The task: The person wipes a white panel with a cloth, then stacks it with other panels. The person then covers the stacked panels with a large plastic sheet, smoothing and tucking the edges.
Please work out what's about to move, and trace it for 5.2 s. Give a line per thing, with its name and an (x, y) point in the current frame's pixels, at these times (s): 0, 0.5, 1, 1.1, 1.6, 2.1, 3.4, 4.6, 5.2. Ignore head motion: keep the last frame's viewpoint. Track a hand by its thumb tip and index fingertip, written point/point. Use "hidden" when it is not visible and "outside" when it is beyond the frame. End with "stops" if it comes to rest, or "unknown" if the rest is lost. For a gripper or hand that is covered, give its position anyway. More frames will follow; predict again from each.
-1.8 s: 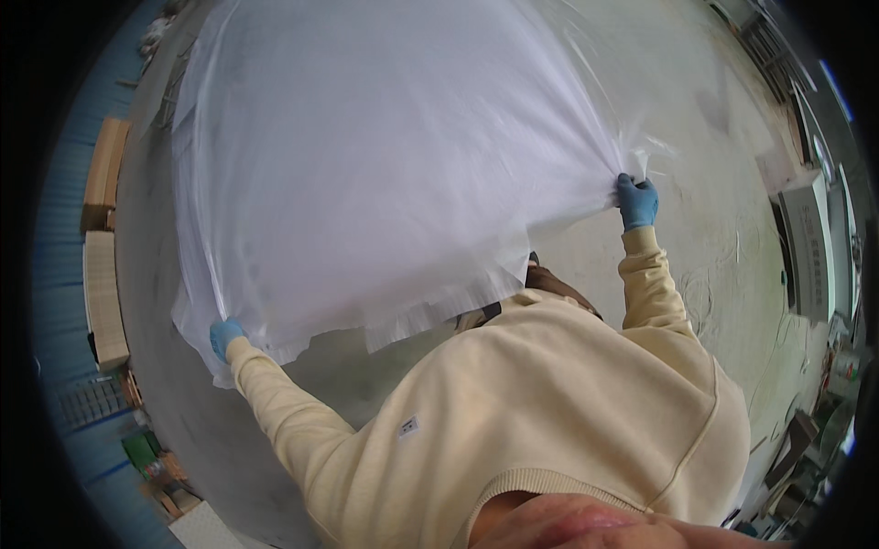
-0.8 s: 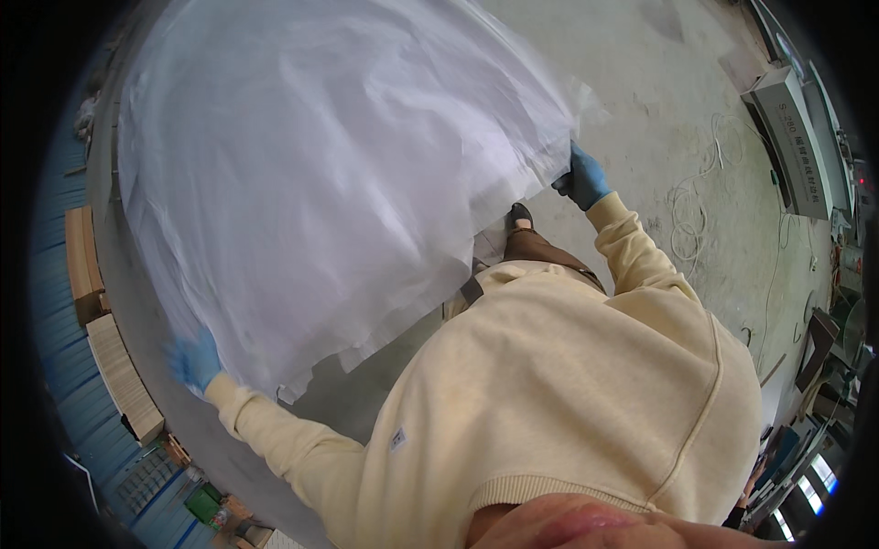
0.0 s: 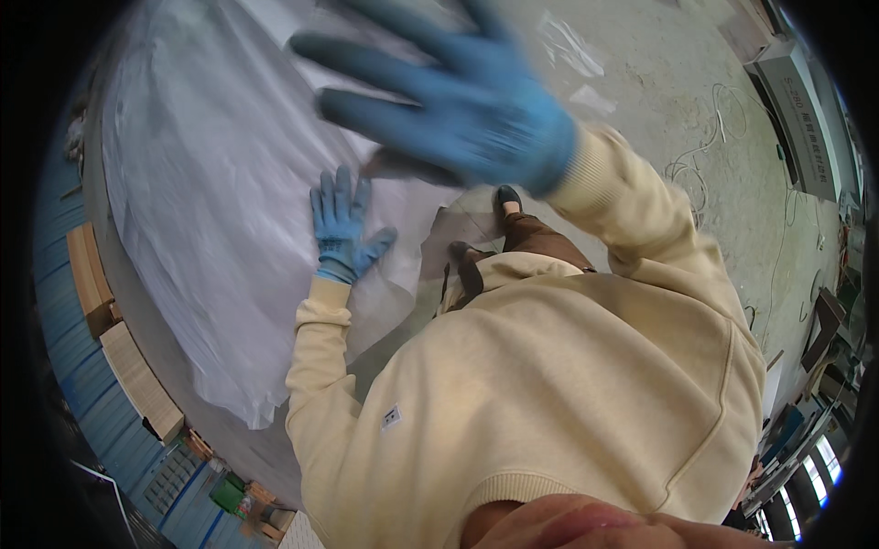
large translucent plastic sheet: (240, 158) (262, 144) (260, 142) (264, 134) (325, 43) (338, 27) outside (218, 121) (246, 285)
left hand: (395, 230)/(366, 175) (399, 230)/(367, 173) (397, 208)/(359, 158) (427, 192)/(394, 135) (464, 181)/(443, 126) (463, 178)/(451, 130) (513, 107)/(467, 91) (338, 35)/(292, 5) (325, 321)/(288, 336)
right hand: (397, 144)/(377, 97) (498, 117)/(506, 102) (501, 124)/(508, 103) (505, 131)/(508, 105) (510, 142)/(504, 107) (513, 136)/(512, 123) (499, 130)/(490, 140) (497, 162)/(490, 169) (573, 96)/(586, 69)

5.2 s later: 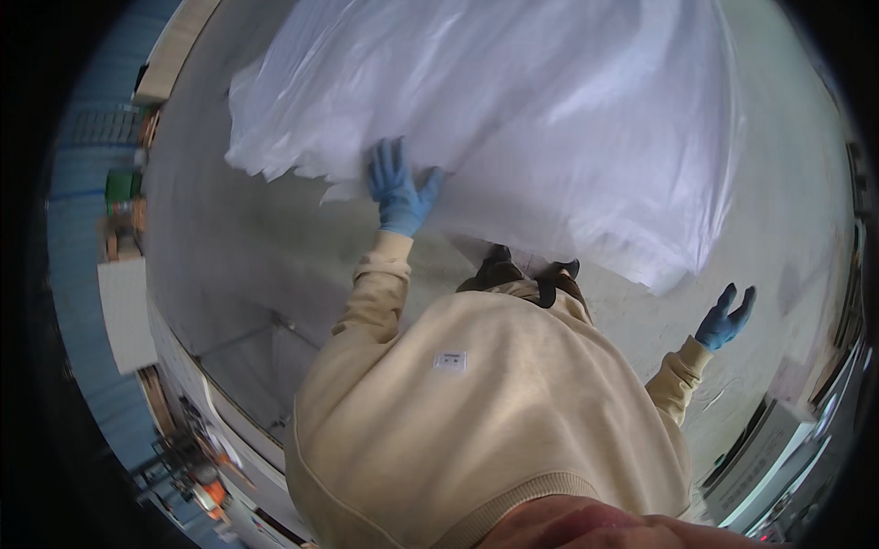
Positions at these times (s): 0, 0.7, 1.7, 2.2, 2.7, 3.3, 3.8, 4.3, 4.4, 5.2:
large translucent plastic sheet: (515, 75) (433, 42) (304, 48) (303, 51) (299, 61) (309, 75) (307, 81) (311, 85) (311, 86) (324, 85)
left hand: (436, 170)/(400, 138) (407, 197)/(382, 178) (244, 145)/(241, 147) (254, 131)/(256, 141) (254, 137)/(257, 148) (251, 131)/(259, 139) (243, 127)/(255, 131) (244, 126)/(256, 130) (245, 126)/(257, 129) (259, 160)/(273, 157)
right hand: (729, 285)/(749, 284) (328, 133)/(322, 108) (321, 155)/(310, 128) (321, 158)/(311, 131) (321, 157)/(312, 131) (316, 158)/(307, 130) (313, 143)/(308, 124) (311, 134)/(308, 119) (310, 134)/(307, 120) (318, 141)/(310, 124)

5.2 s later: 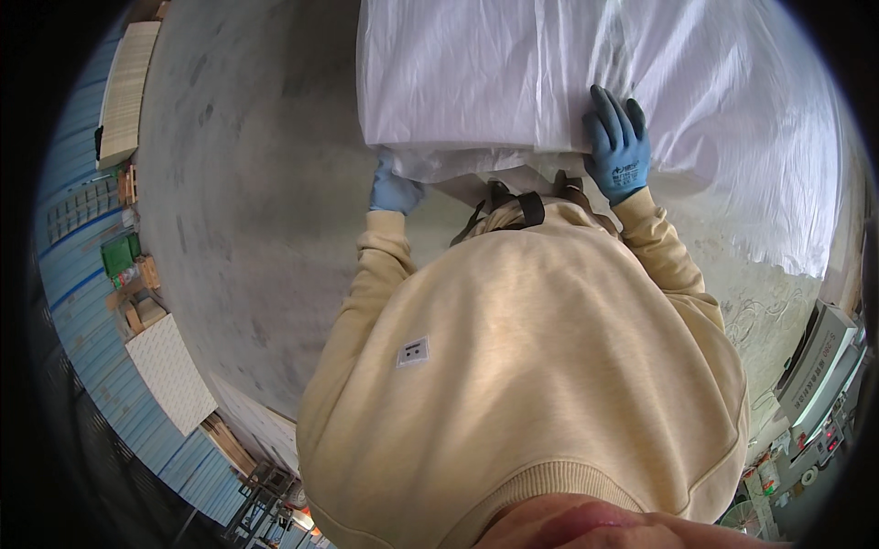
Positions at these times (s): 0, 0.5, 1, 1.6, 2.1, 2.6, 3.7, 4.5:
large translucent plastic sheet: (584, 55) (598, 60) (599, 61) (581, 56) outside stops
left hand: (380, 163)/(403, 154) (550, 146)/(564, 96) (545, 134)/(569, 100) (538, 149)/(556, 104) (519, 174)/(509, 122) (587, 205)/(608, 162) (745, 211)/(765, 179) (813, 305)/(831, 285)
right hand: (594, 140)/(588, 116) (590, 140)/(586, 116) (587, 141)/(580, 107) (576, 171)/(581, 121) (571, 174)/(591, 129) (697, 209)/(729, 203) (804, 262)/(822, 263) (830, 316)/(843, 315)

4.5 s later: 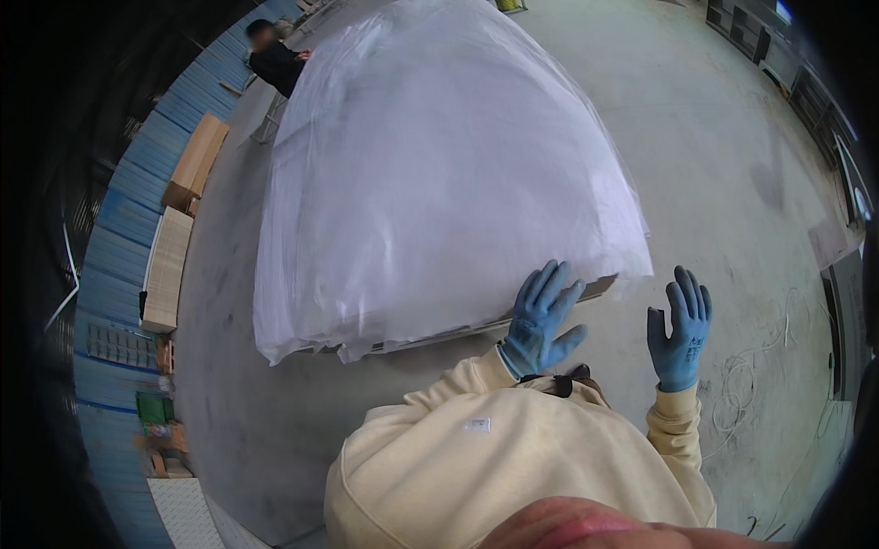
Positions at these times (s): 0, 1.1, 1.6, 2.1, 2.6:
left hand: (580, 328)/(579, 282) (537, 278)/(490, 274) (570, 291)/(533, 283) (580, 304)/(551, 306) (629, 303)/(607, 311)
right hand: (659, 308)/(672, 281) (742, 274)/(744, 257) (715, 255)/(715, 237) (715, 225)/(711, 211) (723, 212)/(719, 201)

